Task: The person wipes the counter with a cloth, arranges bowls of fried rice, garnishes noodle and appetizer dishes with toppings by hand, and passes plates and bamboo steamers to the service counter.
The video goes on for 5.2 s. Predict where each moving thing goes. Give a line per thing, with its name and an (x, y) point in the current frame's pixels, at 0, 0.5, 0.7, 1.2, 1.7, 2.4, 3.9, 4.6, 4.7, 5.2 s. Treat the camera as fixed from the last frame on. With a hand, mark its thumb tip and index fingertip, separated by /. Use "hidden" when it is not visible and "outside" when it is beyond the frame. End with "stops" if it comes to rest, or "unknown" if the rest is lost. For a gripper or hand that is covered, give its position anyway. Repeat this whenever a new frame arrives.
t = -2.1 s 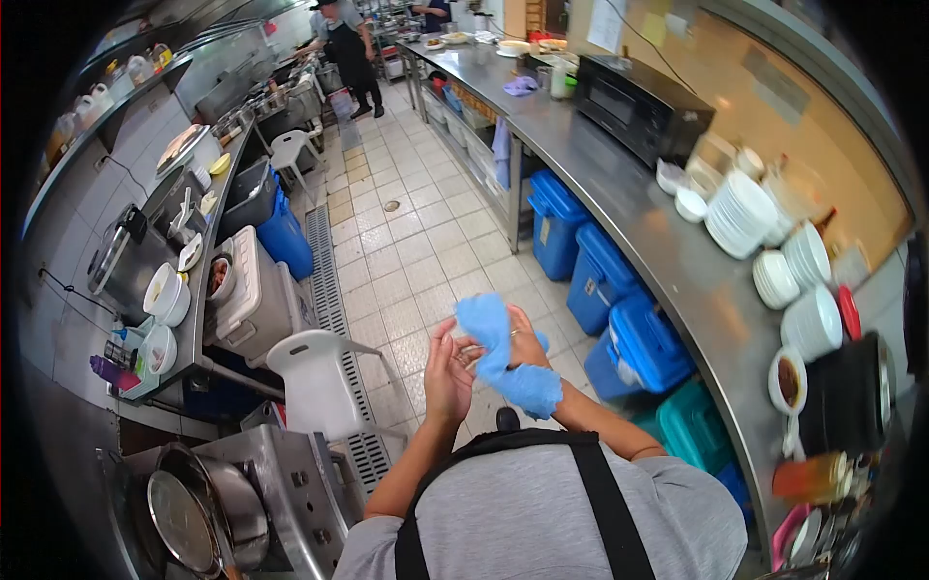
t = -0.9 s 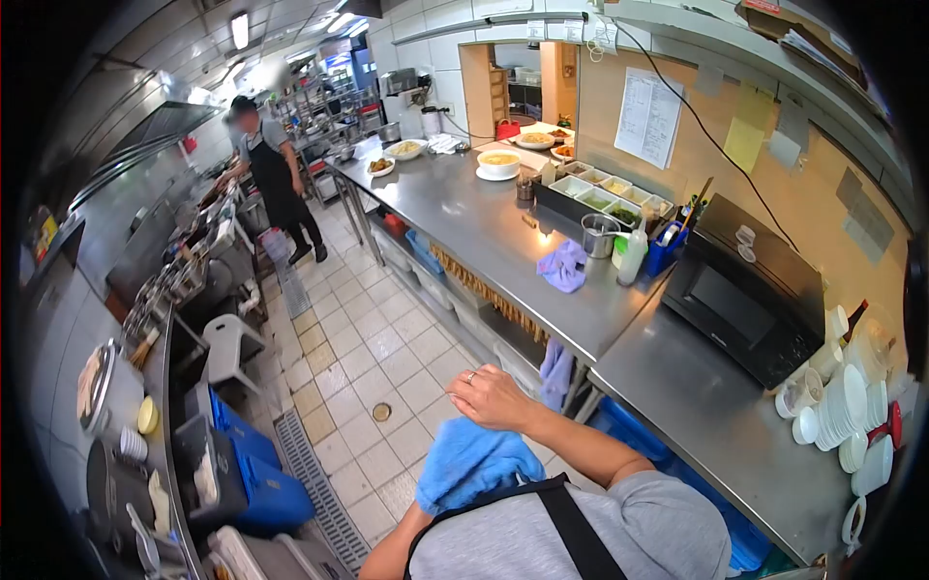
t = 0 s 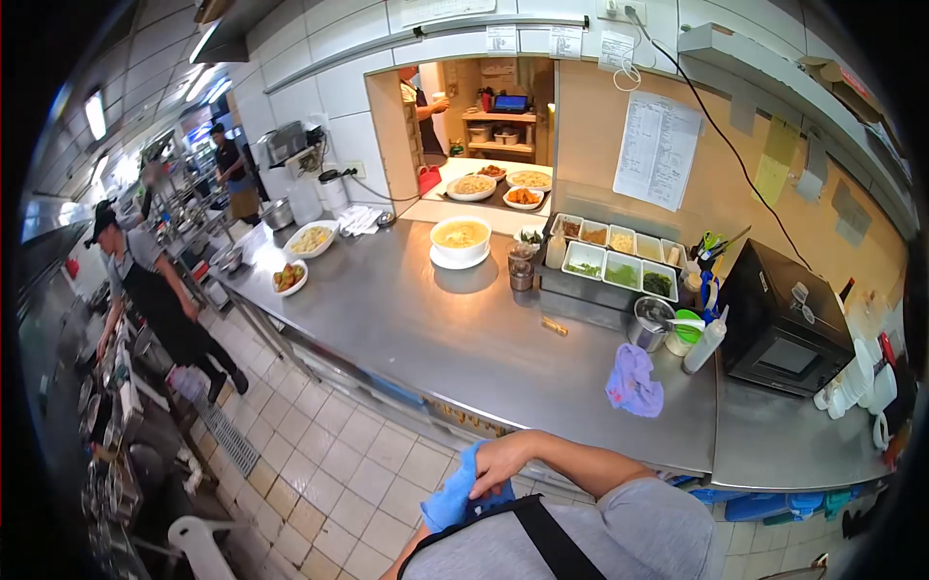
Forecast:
blue cloth: (459, 490) (433, 368) (477, 326) (487, 336) (487, 336) (487, 336) (468, 306) (480, 291) (488, 299) (483, 322)
square white bowl of fried meat with greens: (289, 277) (289, 277) (289, 277) (289, 276) (290, 274) (304, 282) (422, 309) (432, 300) (433, 293) (474, 239)
left hand: (477, 482)/(484, 472) (402, 336)/(404, 320) (320, 306)/(320, 308) (282, 298)/(277, 301) (279, 292)/(278, 296) (289, 299)/(289, 302) (394, 305)/(410, 303) (403, 299)/(419, 298) (404, 292)/(419, 292) (455, 246)/(461, 245)
right hand: (475, 498)/(476, 495) (430, 332)/(426, 338) (437, 288)/(439, 292) (540, 138)/(547, 124) (557, 65)/(555, 48) (553, 68)/(557, 54) (453, 287)/(449, 281) (471, 272)/(476, 269) (478, 280)/(483, 274) (471, 322)/(474, 303)

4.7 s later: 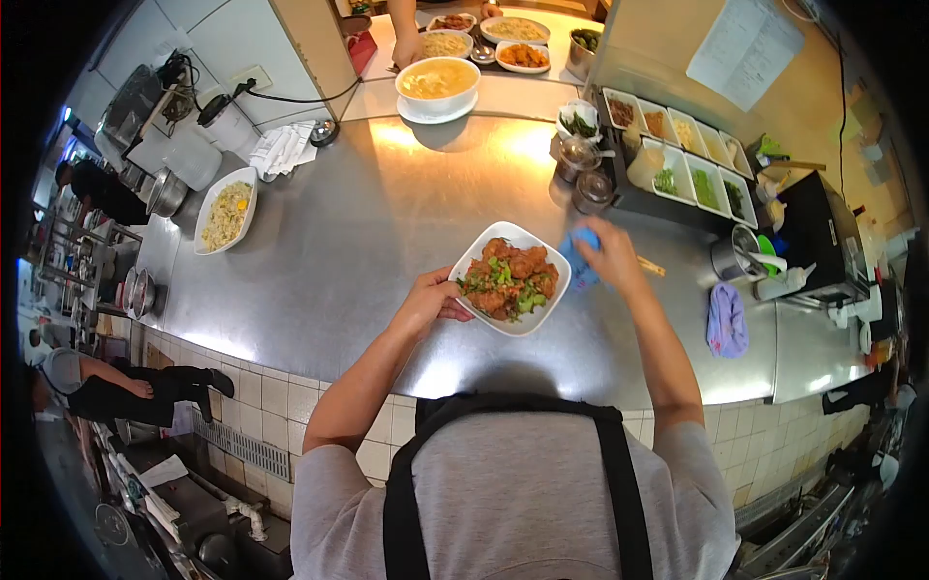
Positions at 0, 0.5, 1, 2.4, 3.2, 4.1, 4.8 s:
blue cloth: (579, 257) (564, 278) (566, 275) (551, 299) stops
square white bowl of fried meat with greens: (509, 278) (501, 139) (516, 93) stops
wooden clothespin: (652, 267) (652, 267) (652, 267) (602, 248) (623, 285) (633, 440) (665, 408)
left hand: (458, 290)/(472, 272) (476, 158)/(480, 151) (501, 106)/(498, 107) (331, 315)/(331, 308) (407, 397)/(390, 381) (451, 435)/(454, 420) (449, 432)/(450, 422)
right hand: (577, 241)/(579, 228) (561, 293)/(558, 264) (562, 287)/(558, 258) (605, 262)/(606, 245) (627, 283)/(628, 265) (632, 456)/(628, 450) (666, 424)/(663, 417)

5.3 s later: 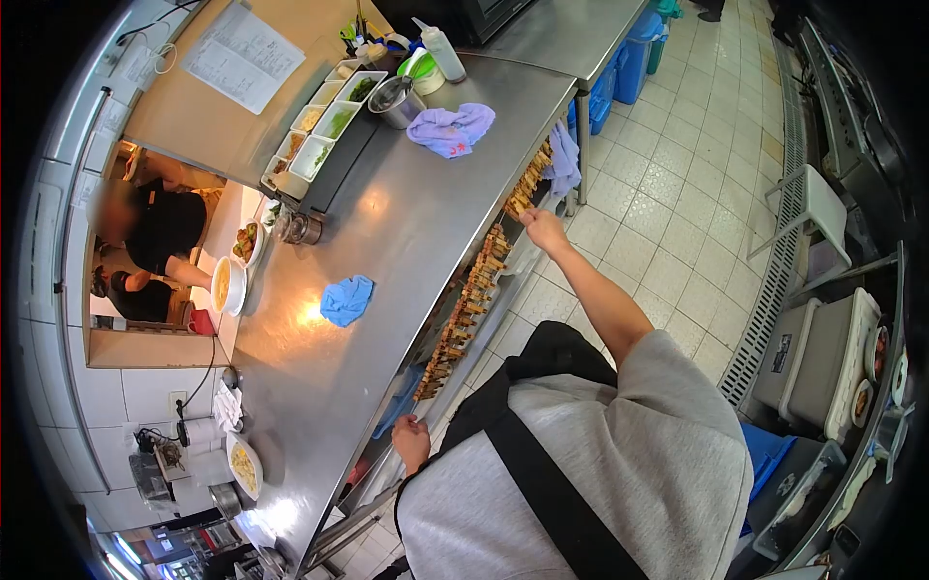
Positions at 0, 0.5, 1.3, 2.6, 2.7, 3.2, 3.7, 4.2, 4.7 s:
wooden clothespin: hidden hidden hidden hidden hidden hidden (453, 355) (401, 400) (244, 283)
left hand: (420, 425)/(414, 419) (419, 423)/(414, 420) (417, 420)/(413, 419) (417, 429)/(409, 424) (417, 430)/(409, 424) (416, 431)/(407, 425) (419, 425)/(411, 419) (395, 418)/(384, 401) (312, 431)/(299, 438)
right hand: (520, 214)/(523, 214) (519, 218)/(521, 219) (520, 213)/(506, 229) (458, 369)/(460, 363) (457, 368)/(459, 362) (449, 368)/(445, 362) (464, 364)/(466, 360) (417, 392)/(414, 381) (247, 274)/(244, 271)

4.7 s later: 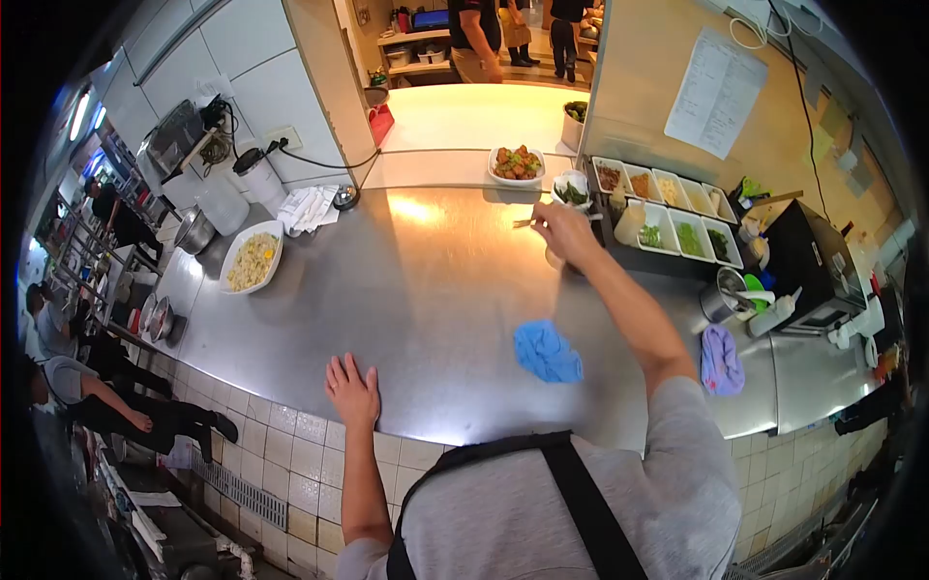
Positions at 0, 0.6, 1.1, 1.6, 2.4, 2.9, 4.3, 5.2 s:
blue cloth: (547, 351) (547, 351) (547, 351) (546, 356) (630, 390) (670, 389) stops
wooden clothespin: (524, 223) (522, 148) hidden hidden hidden hidden hidden hidden
right hand: (538, 225)/(540, 219) (526, 158)/(525, 138) outside (557, 358)/(531, 331) (641, 415)/(645, 399) (665, 418)/(685, 400) stops

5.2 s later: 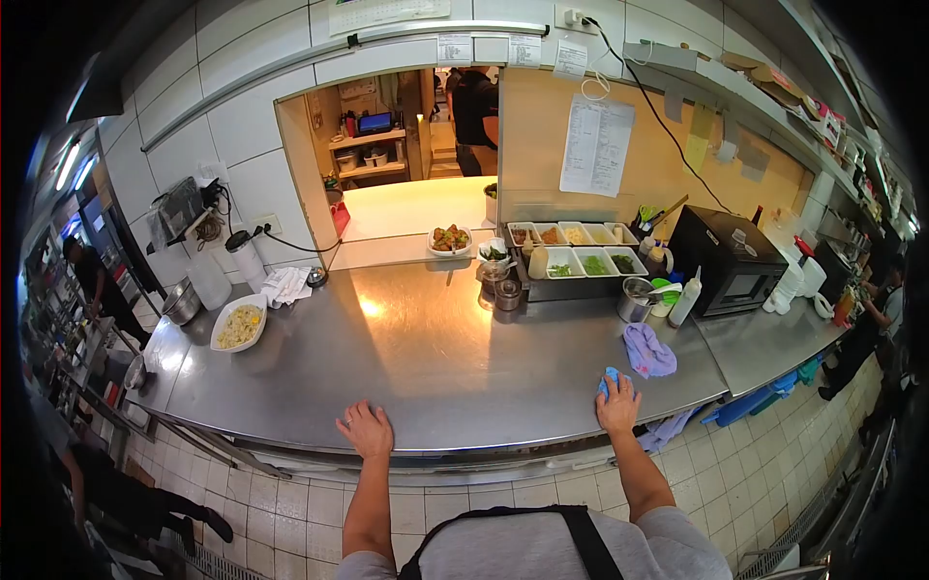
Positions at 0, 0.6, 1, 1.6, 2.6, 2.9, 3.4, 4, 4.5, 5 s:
blue cloth: (607, 381) (606, 381) (608, 382) (606, 383) (598, 382) (555, 375) (548, 370) stops
right hand: (603, 396)/(610, 377) (603, 395)/(610, 378) (603, 395)/(610, 377) (603, 394)/(613, 374) (595, 394)/(603, 373) (549, 387)/(557, 367) (547, 381)/(552, 362) stops

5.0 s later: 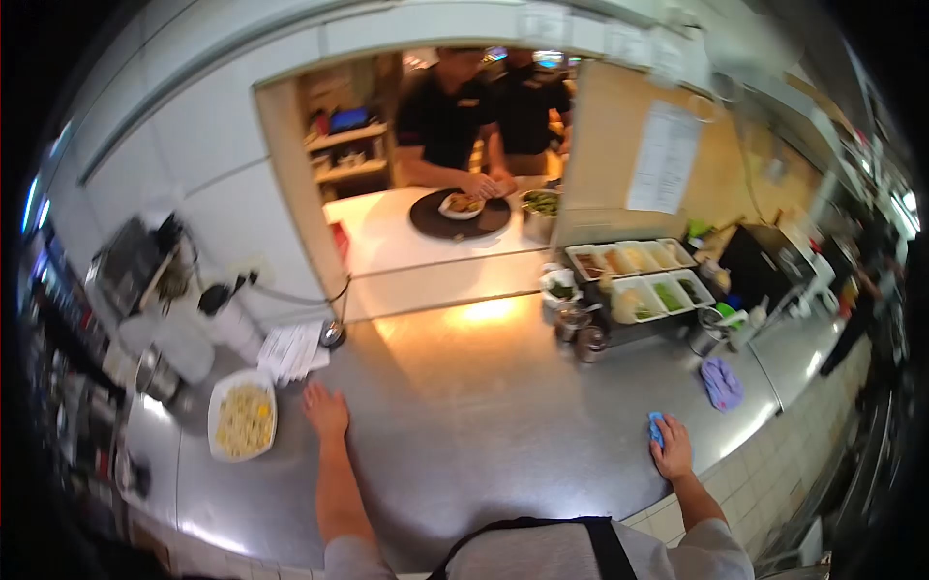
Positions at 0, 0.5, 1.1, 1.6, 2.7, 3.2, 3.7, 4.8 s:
blue cloth: (656, 428) (663, 405) (659, 361) (655, 356) (667, 364) stops
left hand: (338, 393)/(317, 383) (364, 435)/(344, 424) (459, 521)/(430, 513) (490, 531)/(460, 534) unknown
right hand: (654, 444)/(661, 421) (656, 419)/(663, 396) (656, 375)/(659, 353) (657, 362)/(652, 345) (663, 362)/(661, 355) stops

